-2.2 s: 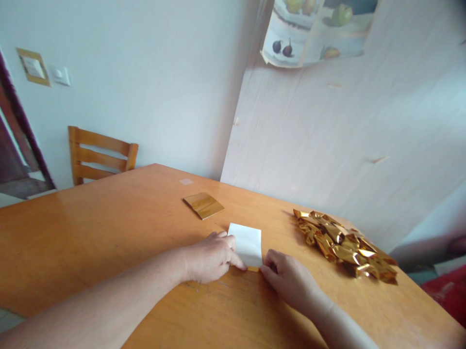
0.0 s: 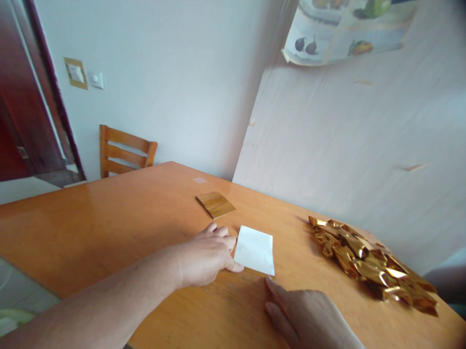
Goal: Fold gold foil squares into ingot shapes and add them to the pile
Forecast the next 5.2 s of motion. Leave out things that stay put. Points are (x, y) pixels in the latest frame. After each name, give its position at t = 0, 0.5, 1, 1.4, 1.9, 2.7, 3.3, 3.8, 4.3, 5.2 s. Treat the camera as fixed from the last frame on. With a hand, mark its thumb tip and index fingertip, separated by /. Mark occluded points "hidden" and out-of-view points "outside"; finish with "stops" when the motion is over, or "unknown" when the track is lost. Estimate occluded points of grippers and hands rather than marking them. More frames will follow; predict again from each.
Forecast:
gold foil square with white back: (255, 251) (253, 252) (253, 252) (254, 252) (257, 250) (260, 249) (263, 250) (259, 247) (259, 230) (257, 244)
left hand: (222, 265)/(243, 277) (217, 262)/(230, 277) (224, 251)/(228, 263) (235, 269)/(245, 266) (239, 265)/(245, 265) (237, 257)/(235, 259) (255, 264)/(249, 270) (249, 252)/(245, 257) (246, 237)/(245, 241) (264, 255)/(258, 238)
right hand: (276, 303)/(265, 287) (279, 304)/(266, 289) (275, 299)/(266, 294) (272, 286)/(268, 297) (272, 273)/(266, 273) (274, 273)/(272, 279) (263, 274)/(259, 278) (278, 266)/(274, 272) (285, 262)/(280, 267) (259, 269)/(256, 270)

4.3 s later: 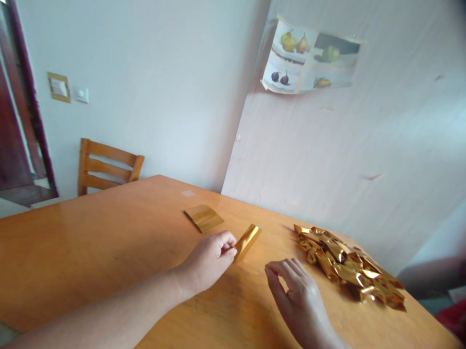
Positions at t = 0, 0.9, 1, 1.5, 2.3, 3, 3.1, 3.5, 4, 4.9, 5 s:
gold foil square with white back: (247, 242) (245, 256) (245, 254) (246, 260) (242, 264) (241, 264) (241, 264) stops
left hand: (234, 250)/(233, 255) (251, 267)/(246, 250) (249, 262)/(244, 247) (229, 263)/(232, 269) (225, 270)/(229, 277) (222, 269)/(225, 274) (222, 269)/(225, 273) (219, 270)/(227, 271) (229, 278)/(244, 289) (229, 283)/(242, 291) (228, 283)/(243, 291)
right hand: (272, 272)/(268, 277) (248, 281)/(245, 283) (251, 280)/(246, 285) (259, 281)/(255, 287) (253, 279)/(250, 290) (254, 282)/(253, 287) (254, 283)/(253, 286) (254, 283)/(253, 285) (254, 283)/(253, 285) (250, 313)/(245, 290) (254, 313)/(250, 290)

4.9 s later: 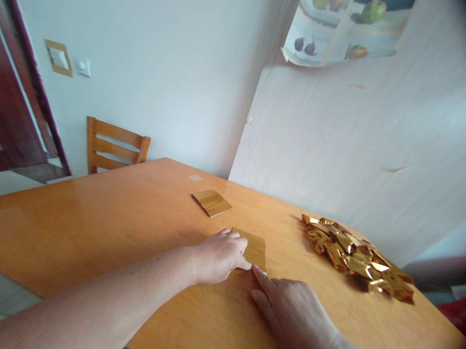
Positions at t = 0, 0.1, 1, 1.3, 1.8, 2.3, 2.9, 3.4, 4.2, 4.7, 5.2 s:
gold foil square with white back: (252, 250) (252, 251) (252, 250) (253, 249) (248, 249) (246, 250) (249, 251) (252, 251) (256, 245) (263, 243) (265, 242)
left hand: (236, 265)/(250, 274) (236, 266)/(251, 274) (237, 270)/(245, 275) (246, 276)/(254, 272) (233, 278)/(236, 271) (220, 262)/(222, 268) (228, 259)/(232, 259) (234, 254)/(234, 259) (243, 247)/(243, 254) (254, 254)/(250, 262) (257, 269)/(255, 274)
right hand: (257, 294)/(252, 273) (261, 294)/(257, 273) (258, 296)/(261, 273) (259, 299)/(261, 272) (261, 299)/(262, 273) (265, 302)/(262, 272) (268, 280)/(264, 288) (274, 269)/(268, 279) (283, 257)/(280, 261) (267, 256)/(258, 265) (271, 252)/(270, 268)

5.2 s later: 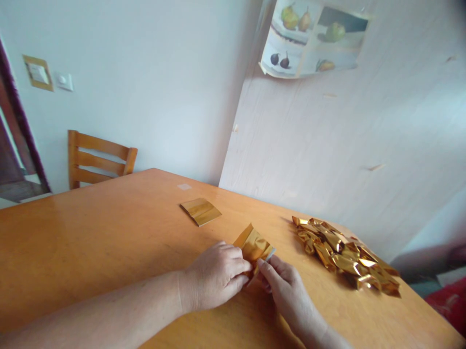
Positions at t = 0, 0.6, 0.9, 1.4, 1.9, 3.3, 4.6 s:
gold foil square with white back: (253, 248) (257, 246) (251, 256) stops
left hand: (246, 278)/(244, 282) (238, 257)/(246, 247) (241, 264)/(242, 270) (231, 275)/(232, 279) (232, 268)/(232, 273) (227, 269)/(235, 270) (234, 275)/(248, 284)
right hand: (258, 258)/(259, 275) (271, 264)/(264, 260) (259, 274)/(250, 272) (263, 286)/(259, 290) (262, 276)/(261, 283) (262, 272)/(264, 281) (266, 276)/(263, 271)

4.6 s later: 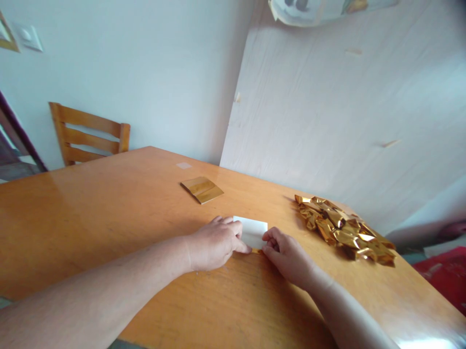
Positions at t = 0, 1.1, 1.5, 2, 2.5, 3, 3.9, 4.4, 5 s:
left hand: (237, 248)/(251, 255) (237, 253)/(248, 256) (233, 252)/(250, 257) (243, 253)/(248, 256) (233, 251)/(246, 256) (219, 247)/(234, 255) (227, 242)/(233, 248) (243, 269)/(247, 263) (246, 274)/(244, 262)
right hand: (267, 248)/(265, 245) (264, 271)/(258, 252) (272, 274)/(267, 258) (274, 256)/(272, 259) (269, 269)/(265, 255) (269, 270)/(264, 257) (269, 270)/(264, 261) (270, 270)/(264, 258) (263, 263)/(261, 262)

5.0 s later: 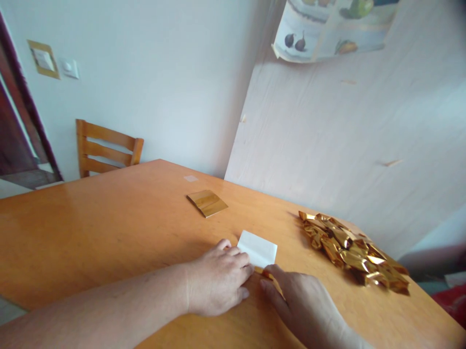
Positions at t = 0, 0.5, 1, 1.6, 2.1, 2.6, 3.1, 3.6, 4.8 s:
gold foil square with white back: (257, 252) (256, 254) (266, 268) (261, 283) (255, 288) (252, 288) (250, 284) (254, 283) (251, 258)
left hand: (250, 295)/(248, 282) (250, 294)/(248, 281) (256, 285)/(251, 273) (241, 273)/(261, 269) (242, 281)/(257, 271) (237, 268)/(250, 263) (231, 262)/(246, 272) (235, 265)/(245, 273) (234, 266)/(246, 261)
right hand: (268, 283)/(266, 282) (272, 292)/(269, 284) (262, 321)/(260, 319) (277, 264)/(270, 270) (272, 275)/(266, 283) (270, 279)/(267, 289) (267, 280)/(265, 290) (281, 325)/(302, 342) (256, 294)/(248, 268)

